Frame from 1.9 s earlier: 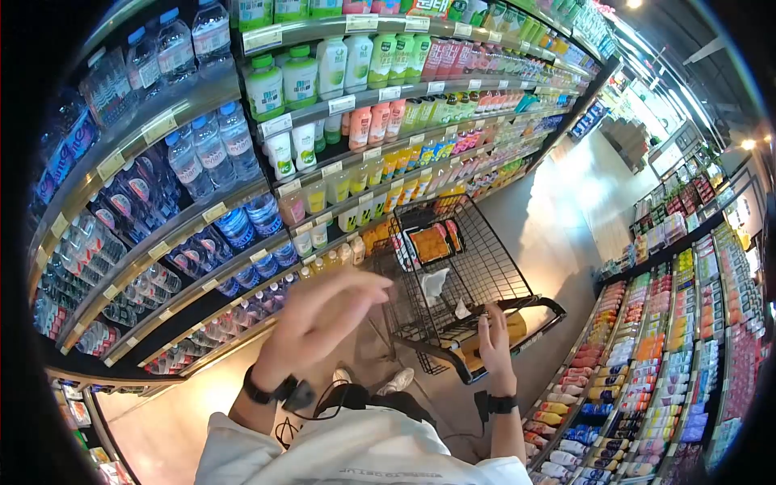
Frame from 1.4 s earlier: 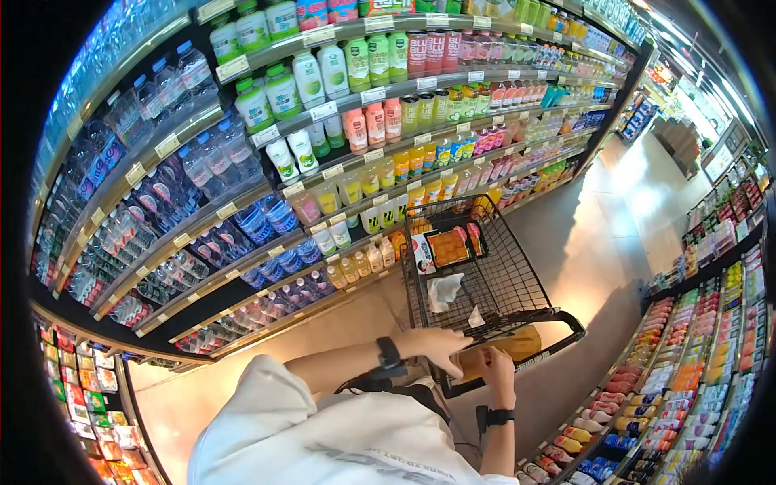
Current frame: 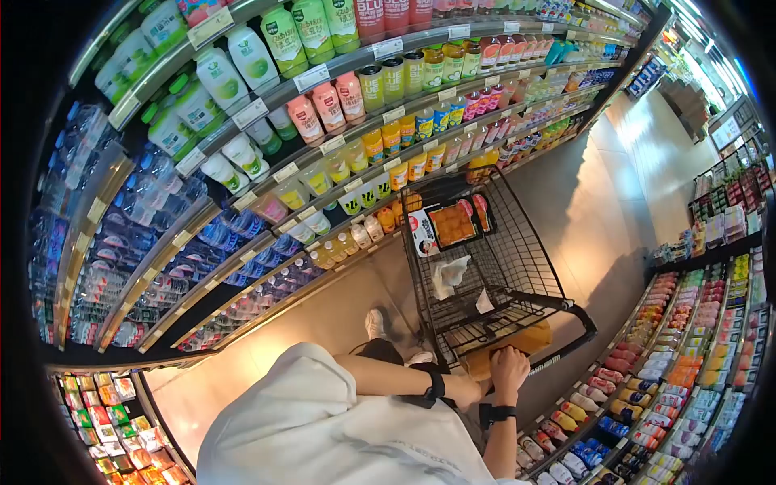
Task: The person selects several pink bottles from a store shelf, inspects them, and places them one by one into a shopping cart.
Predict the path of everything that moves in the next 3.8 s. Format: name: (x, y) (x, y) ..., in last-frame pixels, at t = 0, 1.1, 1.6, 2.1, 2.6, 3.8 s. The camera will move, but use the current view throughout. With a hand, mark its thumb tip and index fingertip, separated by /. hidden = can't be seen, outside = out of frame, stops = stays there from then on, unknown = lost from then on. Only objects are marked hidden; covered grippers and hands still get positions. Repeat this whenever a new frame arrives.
black wire shopping cart: (483, 273) (519, 246) (535, 231) (540, 227) stops
pink drink bottle: (306, 120) (306, 120) (299, 114) (312, 137) (395, 141) (473, 175)
left hand: (461, 407)/(466, 398) (340, 146)/(331, 150) (320, 108)/(289, 102) (327, 132)/(306, 117) (396, 117)/(386, 103) (503, 164)/(495, 129)
right hand: (501, 351)/(506, 357) (462, 311)/(474, 319) (494, 292)/(501, 296) (509, 282)/(516, 292) (448, 222)/(456, 189) (457, 206)/(483, 182)

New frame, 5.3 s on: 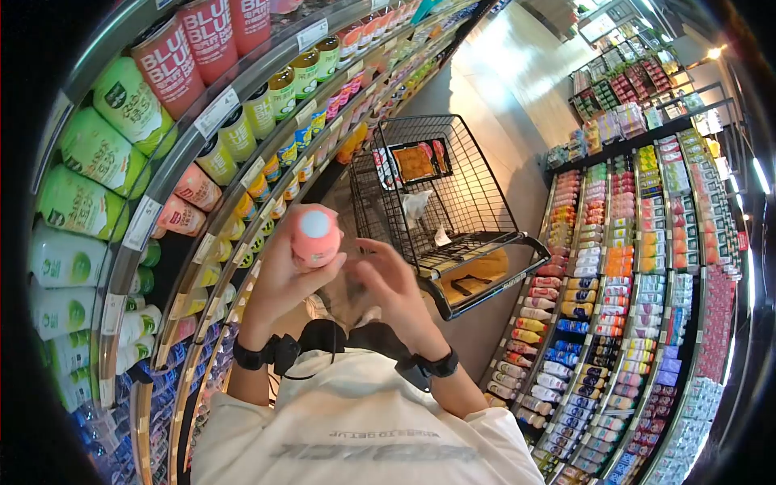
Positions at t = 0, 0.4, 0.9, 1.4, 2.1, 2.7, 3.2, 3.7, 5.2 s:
pink drink bottle: (315, 238) (383, 259) (426, 226) (424, 249) stops
pink drink bottle: (177, 217) (177, 217) (177, 217) (177, 217) (174, 223) (233, 264) (345, 284) (472, 294) (435, 242)
left hand: (341, 259)/(328, 218) (385, 282)/(370, 205) (190, 258)/(179, 246) (174, 256)/(154, 257) (188, 221)/(163, 222) (251, 273)/(218, 248) (357, 285)/(325, 262) (471, 303)/(475, 268) (270, 321)/(262, 323)
right hand: (358, 270)/(362, 240) (385, 254)/(393, 240) (428, 218)/(439, 214) (415, 246)/(424, 244) (430, 245)/(430, 243) (350, 279)/(347, 241) (378, 336)/(359, 289) (497, 303)/(481, 284) (433, 244)/(432, 236)

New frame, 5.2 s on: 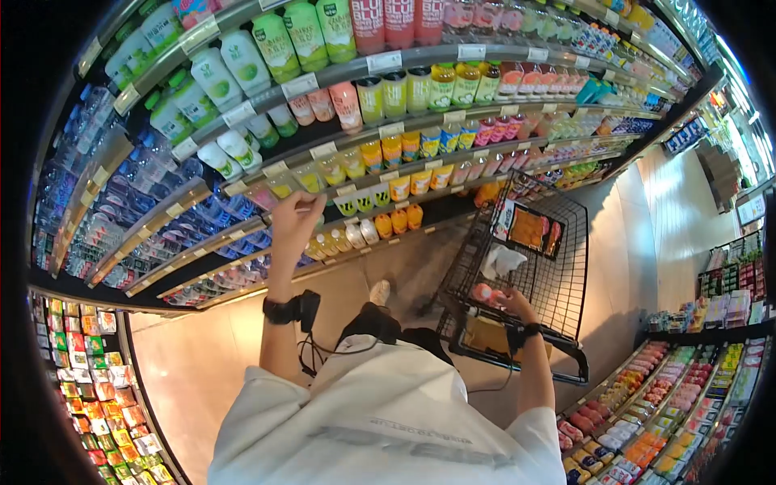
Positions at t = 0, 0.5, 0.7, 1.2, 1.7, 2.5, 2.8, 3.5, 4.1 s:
pink drink bottle: (347, 107) (343, 100) (345, 104) (426, 146) (478, 202) (535, 307) (554, 284) (513, 304) (503, 301)
left hand: (321, 199)/(316, 200) (355, 106)/(335, 94) (354, 112)/(337, 94) (420, 152)/(417, 102) (498, 218)/(503, 190) (520, 308)/(552, 239) (442, 186)/(445, 153) (298, 171)/(296, 160) (324, 106)/(319, 108)
right hand: (495, 298)/(500, 293) (533, 285)/(530, 282) (523, 273)/(523, 268) (398, 201)/(430, 166) (460, 248)/(464, 226) (558, 301)/(556, 306) (562, 287)/(566, 295) (506, 303)/(514, 301) (536, 291)/(536, 291)

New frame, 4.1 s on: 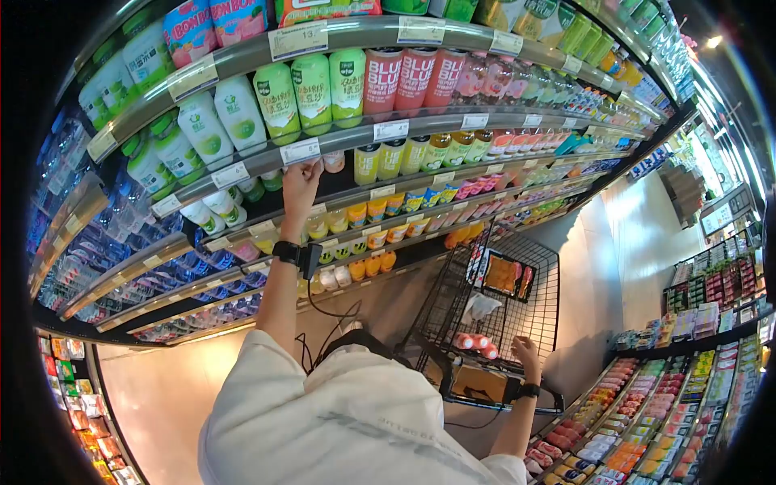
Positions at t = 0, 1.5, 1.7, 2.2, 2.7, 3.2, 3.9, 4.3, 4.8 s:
pink drink bottle: (306, 166) (490, 284) (511, 294) (470, 266) (402, 220) (422, 231) (529, 317) (502, 351) (506, 350)
left hand: (318, 165)/(310, 165) (500, 283)/(499, 240) (512, 300)/(518, 251) (482, 273)/(484, 227) (410, 227)/(424, 189) (426, 260)/(431, 188) (435, 274)/(439, 233) (344, 247)/(338, 228) (328, 180)/(319, 168)
right hand: (514, 339)/(514, 338) (506, 333)/(474, 305) (517, 343)/(491, 312) (437, 317)/(481, 281) (388, 280)/(430, 241) (439, 279)/(469, 247) (530, 314)/(538, 319) (503, 346)/(513, 346) (522, 336)/(522, 337)

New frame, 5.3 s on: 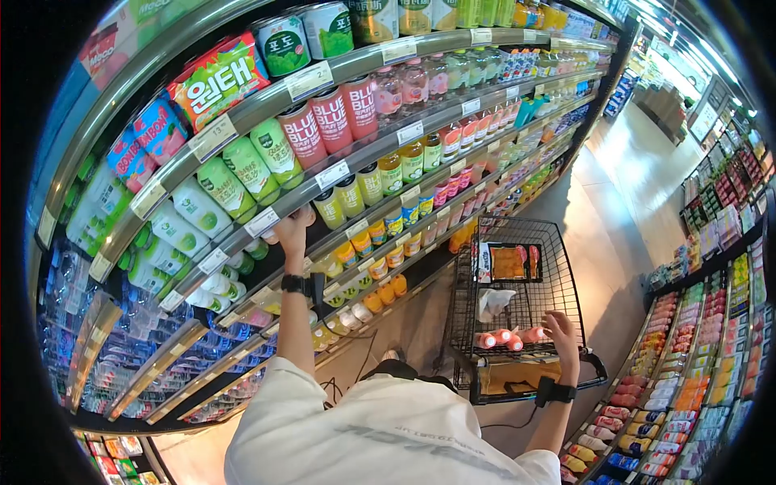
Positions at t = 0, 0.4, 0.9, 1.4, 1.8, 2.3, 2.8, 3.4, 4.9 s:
pink drink bottle: (303, 216) (301, 246) (414, 263) (445, 267) (455, 275) (520, 317) (557, 321) (544, 336) hidden
pink drink bottle: (269, 236) (269, 236) (269, 236) (269, 236) (269, 236) (269, 236) (269, 236) (269, 236) (287, 236)
left hand: (306, 205)/(296, 201) (316, 245)/(292, 229) (412, 269)/(398, 222) (461, 281)/(452, 229) (473, 297)/(472, 234) (498, 330)/(507, 259) (370, 279)/(365, 255) (311, 301)/(306, 288) (299, 239)/(280, 227)
right hand: (550, 317)/(546, 313) (500, 308)/(498, 299) (416, 326)/(426, 285) (434, 330)/(465, 284) (457, 349)/(476, 297) (537, 309)/(541, 308) (564, 310)/(574, 311) (546, 336)/(551, 335) (537, 316)/(533, 311)

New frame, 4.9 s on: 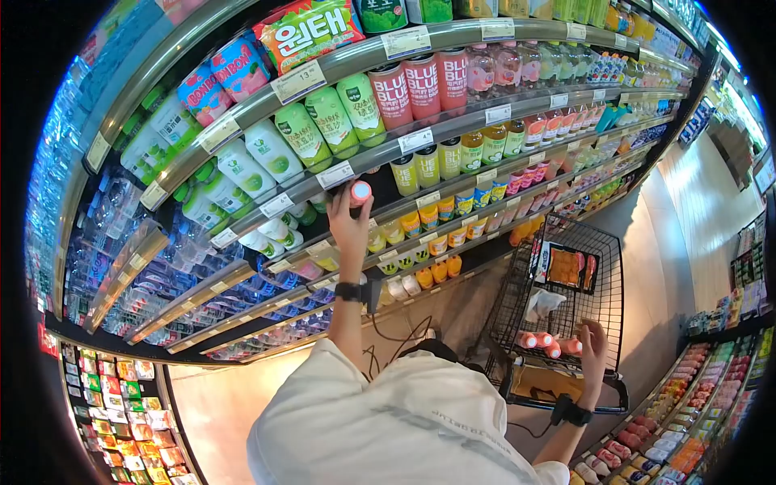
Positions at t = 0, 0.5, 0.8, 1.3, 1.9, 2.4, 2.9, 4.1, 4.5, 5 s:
pink drink bottle: (358, 194) (454, 231) (502, 253) (509, 264) (508, 262) (509, 264) (509, 264) (581, 304) (570, 326) (561, 331)
left hand: (370, 198)/(352, 183) (441, 217)/(437, 193) (487, 229)/(493, 213) (518, 263)/(521, 220) (521, 259)/(521, 224) (522, 262)/(520, 223) (517, 263)/(523, 221) (514, 296)/(521, 232) (424, 245)/(416, 216) (366, 239)/(359, 228)
right hand: (585, 327)/(583, 321) (513, 315)/(540, 265) (503, 313)/(511, 273) (505, 322)/(531, 277) (502, 314)/(521, 275) (516, 308)/(518, 284) (517, 306)/(517, 283) (596, 302)/(602, 300) (573, 320)/(583, 317) (558, 330)/(567, 330)

